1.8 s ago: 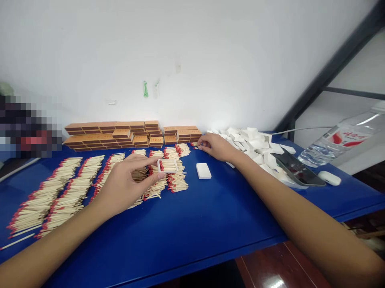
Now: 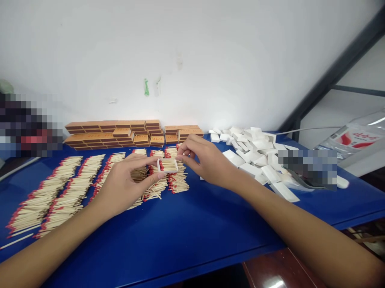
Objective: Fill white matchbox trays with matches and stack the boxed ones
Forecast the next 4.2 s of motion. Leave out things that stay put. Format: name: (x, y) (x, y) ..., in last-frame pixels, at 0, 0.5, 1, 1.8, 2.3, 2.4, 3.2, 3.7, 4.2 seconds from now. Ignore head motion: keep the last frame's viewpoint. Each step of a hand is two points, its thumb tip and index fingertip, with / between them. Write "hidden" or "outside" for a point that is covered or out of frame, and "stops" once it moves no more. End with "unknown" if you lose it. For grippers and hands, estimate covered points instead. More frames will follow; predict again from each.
red-tipped matchstick: hidden hidden hidden (197, 146) (198, 145) (199, 145) (176, 157) hidden hidden
right hand: (179, 157)/(180, 158) (175, 165)/(175, 167) (183, 151)/(185, 154) (203, 146)/(202, 148) (202, 146)/(201, 148) (202, 146)/(202, 147) (179, 155)/(181, 157) (183, 150)/(185, 152) (201, 146)/(201, 149)

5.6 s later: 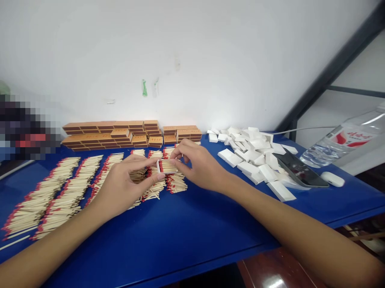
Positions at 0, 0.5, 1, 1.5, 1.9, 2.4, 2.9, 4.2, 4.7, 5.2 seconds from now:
right hand: (175, 159)/(174, 161) (200, 145)/(200, 147) (200, 148)/(200, 150) (198, 147)/(199, 148) (198, 148)/(199, 149) (199, 149)/(201, 150) (189, 148)/(192, 150) (199, 176)/(198, 164) (172, 174)/(152, 161) (171, 164)/(162, 159)

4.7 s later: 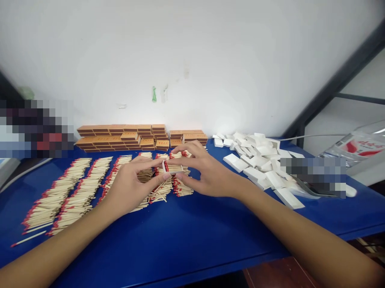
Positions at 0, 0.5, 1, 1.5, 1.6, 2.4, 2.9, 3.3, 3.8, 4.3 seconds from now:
white matchbox tray: (173, 166) (171, 165) (158, 152) (161, 154) (162, 154) hidden hidden hidden hidden hidden
white matchbox tray: (209, 174) (209, 174) (209, 174) (209, 174) (209, 174) (209, 174) (209, 174) (209, 174) (209, 174) (193, 159)
orange matchbox sleeve: (162, 143) (162, 143) (163, 143) (178, 152) (179, 151) (166, 174) (175, 143) stops
left hand: (169, 175)/(167, 159) (170, 175)/(167, 160) (156, 160)/(150, 148) (160, 162)/(154, 148) (160, 163)/(156, 148) (173, 189)/(173, 177) (156, 162)/(158, 157) (153, 160)/(156, 157) (155, 163)/(159, 159) (167, 174)/(168, 162)
right hand: (180, 177)/(162, 164) (180, 167)/(171, 162) (165, 146)/(163, 142) (180, 161)/(174, 148) (181, 159)/(176, 145) (171, 178)/(156, 163) (176, 149)/(169, 139) (178, 141)/(176, 143) (198, 160)/(212, 158) (195, 168)/(191, 156)

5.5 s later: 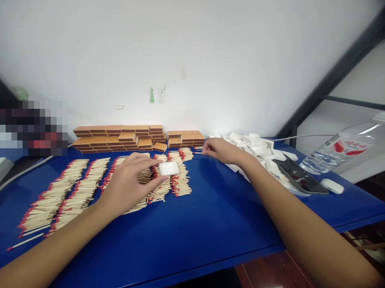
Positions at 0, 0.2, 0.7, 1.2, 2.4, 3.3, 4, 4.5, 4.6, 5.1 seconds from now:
red-tipped matchstick: (200, 153) (189, 156) (173, 178) hidden hidden hidden hidden hidden hidden hidden
red-tipped matchstick: hidden hidden hidden (200, 151) (170, 177) hidden hidden hidden hidden hidden
red-tipped matchstick: hidden hidden hidden hidden hidden (199, 151) (199, 157) (199, 159) (196, 157) (172, 177)
left hand: (165, 177)/(164, 164) (165, 177)/(163, 164) (171, 184)/(172, 169) (169, 181)/(169, 166) stops
right hand: (204, 152)/(205, 155) (192, 155)/(195, 158) (177, 179)/(179, 179) (204, 151)/(201, 151) (174, 172)/(175, 176) (201, 151)/(202, 153) (202, 159)/(204, 159) (203, 158)/(204, 159) (199, 157)/(201, 159) (182, 163)/(183, 166)

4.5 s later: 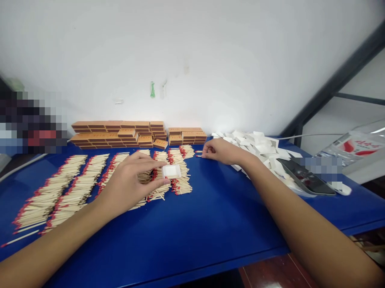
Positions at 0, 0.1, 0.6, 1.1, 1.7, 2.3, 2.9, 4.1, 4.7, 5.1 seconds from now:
red-tipped matchstick: (200, 156) (198, 154) (172, 174) hidden hidden hidden hidden hidden hidden hidden
red-tipped matchstick: hidden hidden hidden (200, 151) (200, 152) (200, 153) (174, 172) hidden hidden hidden
right hand: (204, 156)/(205, 157) (200, 155)/(202, 156) (183, 160)/(184, 164) (205, 153)/(205, 155) (203, 151)/(202, 153) (203, 152)/(204, 154) (185, 155)/(186, 159) (192, 159)/(192, 159) (193, 158)/(193, 159) (196, 155)/(197, 158)

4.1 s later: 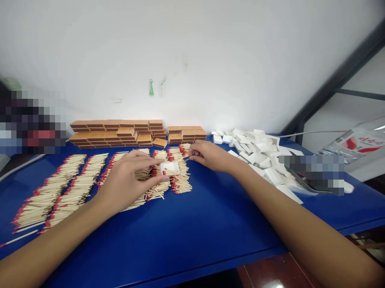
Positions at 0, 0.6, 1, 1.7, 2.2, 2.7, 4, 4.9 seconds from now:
right hand: (192, 158)/(191, 158) (193, 158)/(193, 159) (195, 154)/(197, 157) (192, 151)/(191, 154) (192, 156)/(192, 158) (193, 156)/(193, 158) (181, 157)/(185, 160) (193, 158)/(192, 158)

